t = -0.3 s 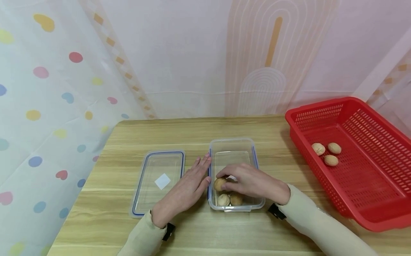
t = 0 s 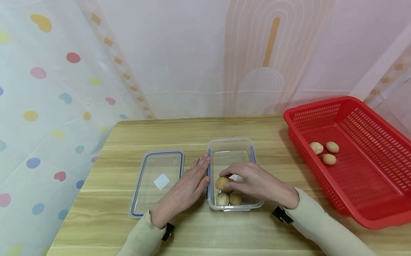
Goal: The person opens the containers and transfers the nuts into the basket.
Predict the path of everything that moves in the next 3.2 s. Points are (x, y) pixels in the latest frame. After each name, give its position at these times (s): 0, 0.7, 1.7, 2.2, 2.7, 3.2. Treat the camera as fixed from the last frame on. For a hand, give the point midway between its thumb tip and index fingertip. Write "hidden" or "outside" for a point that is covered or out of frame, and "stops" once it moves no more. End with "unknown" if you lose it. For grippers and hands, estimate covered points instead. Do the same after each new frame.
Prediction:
large tan walnut: (223, 183) (231, 184) (262, 182) (296, 175) (323, 164) (336, 146)
right hand: (213, 180) (223, 182) (254, 181) (286, 177) (316, 166) (329, 147)

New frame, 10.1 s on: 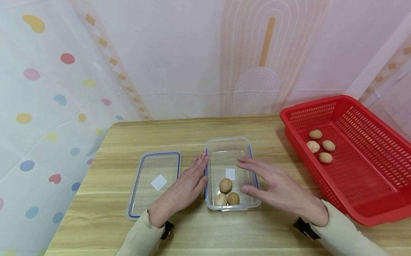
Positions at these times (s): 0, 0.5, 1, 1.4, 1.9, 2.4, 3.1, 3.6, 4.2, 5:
tan walnut: (225, 186) (225, 186) (225, 186) (225, 186) (226, 186) (225, 185) (230, 180) (242, 179) (262, 180) (300, 179)

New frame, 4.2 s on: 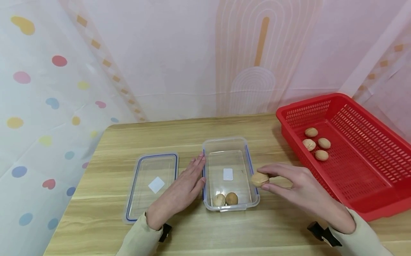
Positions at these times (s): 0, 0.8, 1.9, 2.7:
tan walnut: (259, 179) (298, 178) (338, 143) (335, 129)
right hand: (250, 179) (286, 181) (329, 143) (324, 129)

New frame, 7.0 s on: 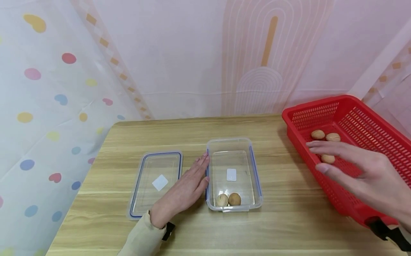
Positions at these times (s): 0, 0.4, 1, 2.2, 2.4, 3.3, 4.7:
pale cream walnut: (222, 200) (222, 200) (222, 200) (222, 200) (222, 200) (222, 195) (247, 186)

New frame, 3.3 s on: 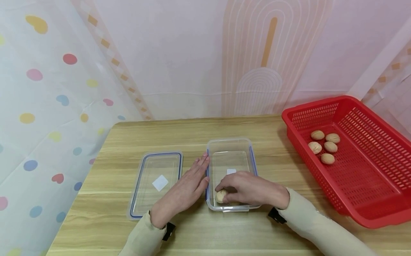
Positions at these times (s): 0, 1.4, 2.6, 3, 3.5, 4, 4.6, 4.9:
pale cream walnut: (222, 196) (247, 186) (304, 170) (324, 158) (339, 146) (346, 144) stops
right hand: (210, 196) (236, 186) (294, 173) (317, 161) (330, 145) (334, 142) (336, 141) (338, 141)

